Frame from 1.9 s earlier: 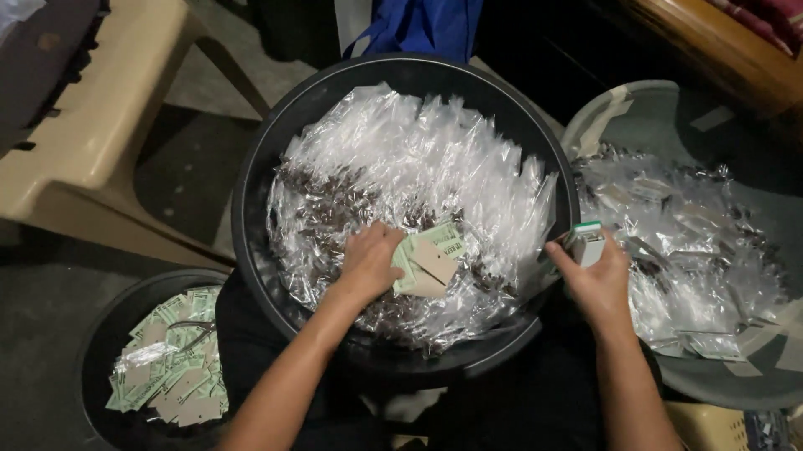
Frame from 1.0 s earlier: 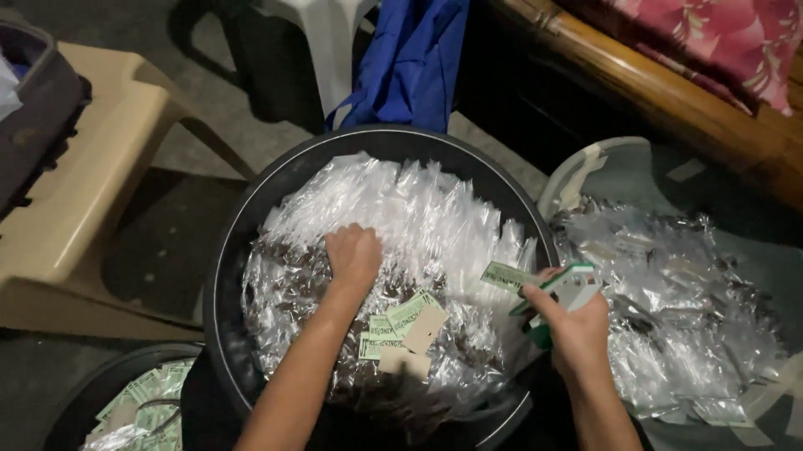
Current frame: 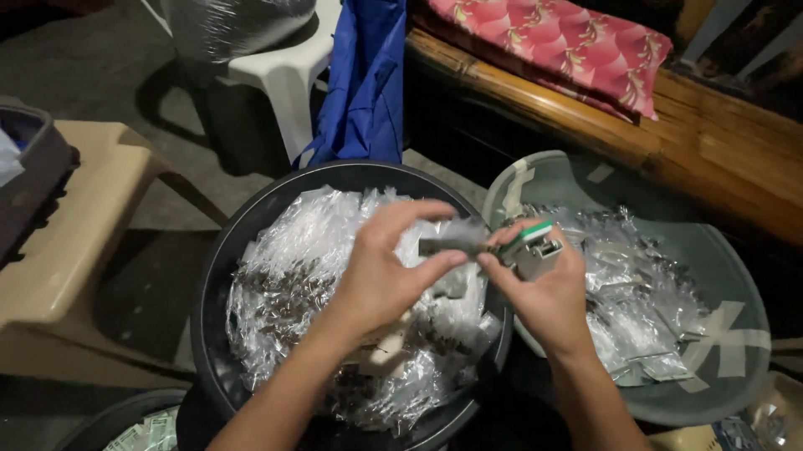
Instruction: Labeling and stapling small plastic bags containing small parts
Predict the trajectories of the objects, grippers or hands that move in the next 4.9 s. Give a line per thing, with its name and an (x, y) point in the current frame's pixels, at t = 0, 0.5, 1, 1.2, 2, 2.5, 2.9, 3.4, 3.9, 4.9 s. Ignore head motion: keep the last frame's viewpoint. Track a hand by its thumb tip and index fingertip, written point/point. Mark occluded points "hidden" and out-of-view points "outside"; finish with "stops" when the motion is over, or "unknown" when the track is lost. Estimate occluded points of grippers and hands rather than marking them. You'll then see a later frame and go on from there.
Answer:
green and white stapler: (529, 249) (520, 264) (493, 246) (471, 252) (532, 252) (484, 257) (501, 244) (521, 273) (503, 279) (510, 266)
green printed label card: (449, 247) (462, 268) (449, 277) (434, 299) (486, 236) (438, 248) (429, 241) (452, 278) (440, 291) (427, 287)
small clear bag of dark parts: (457, 269) (455, 320) (457, 323) (450, 337) (452, 265) (443, 289) hidden hidden hidden hidden
small clear bag of dark parts: hidden hidden hidden hidden hidden (401, 220) (420, 273) (432, 317) (417, 308) (438, 324)
left hand: (463, 260)/(455, 212) (452, 275)/(465, 264) (462, 289)/(448, 275) (453, 308)/(442, 297) (390, 234)/(369, 238) (386, 207)/(378, 224) (418, 271)/(381, 215) (427, 300)/(444, 285) (416, 296)/(425, 256) (431, 299)/(418, 295)
right hand: (475, 255)/(500, 239) (490, 254)/(501, 233) (498, 224)/(483, 240) (464, 231)/(465, 246) (496, 246)/(521, 243) (449, 275)/(475, 251) (458, 255)/(481, 237) (463, 279)/(492, 262) (458, 295)/(475, 273) (493, 236)/(501, 238)

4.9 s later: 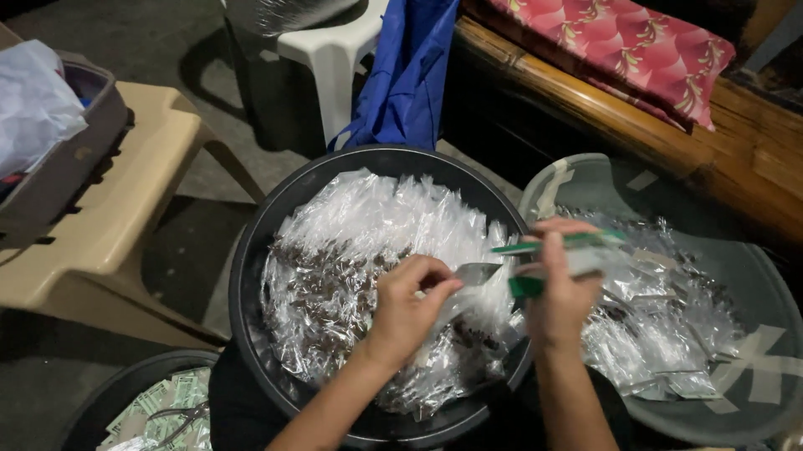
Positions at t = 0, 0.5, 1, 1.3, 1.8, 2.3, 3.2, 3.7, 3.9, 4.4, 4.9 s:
green and white stapler: (558, 259) (528, 254) (559, 269) (564, 267) (540, 232) (559, 263) (526, 228) (545, 235) (520, 237) (546, 244) (474, 294)
green printed label card: (467, 273) (467, 289) (516, 268) (514, 260) (468, 220) (466, 237) (461, 271) (463, 269) (466, 272) (454, 267) (438, 265)
small clear bag of dark parts: (474, 311) (464, 317) (477, 263) (480, 262) hidden hidden hidden hidden hidden hidden hidden
small clear bag of dark parts: hidden hidden hidden hidden (480, 219) (489, 292) (483, 319) (487, 303) (486, 317) (468, 308) (450, 337)
left hand: (469, 286)/(457, 280) (453, 294)/(445, 281) (404, 225)/(387, 228) (391, 206)/(380, 224) (471, 249)/(441, 267) (499, 265)/(515, 263) (490, 291)/(481, 267) (471, 287)/(468, 274) (477, 289)/(473, 272) (455, 294)/(443, 272) (462, 319)/(434, 249)
right hand: (544, 227)/(551, 231) (489, 245)/(501, 252) (530, 265)/(549, 257) (536, 260)/(557, 251) (498, 234)/(517, 221) (499, 261)/(529, 250) (507, 196)/(511, 230) (545, 201)/(521, 220) (528, 211)/(513, 236) (513, 226)/(511, 241) (464, 303)/(478, 284)

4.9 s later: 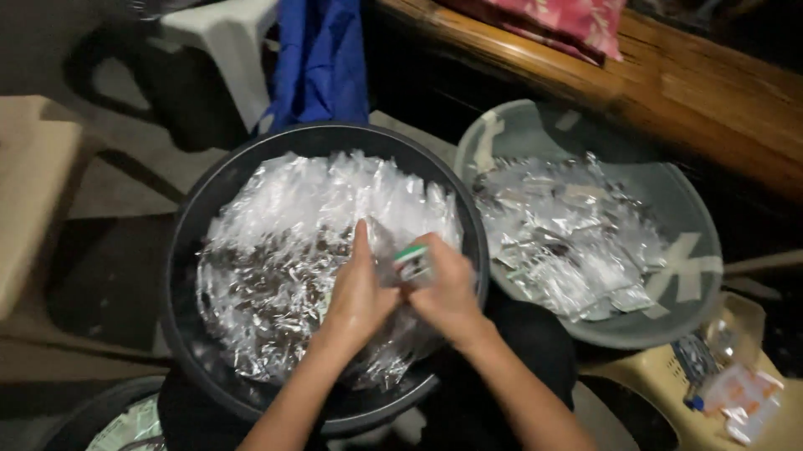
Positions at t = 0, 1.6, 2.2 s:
green and white stapler: (412, 266) hidden (508, 250)
green printed label card: (380, 244) (610, 270) hidden
green printed label card: hidden (373, 290) (466, 229)
left hand: (405, 293)/(366, 230) (376, 313)/(364, 281) (439, 234)/(439, 230)
right hand: (404, 277)/(413, 256) (627, 243)/(644, 231) (492, 239)/(488, 235)

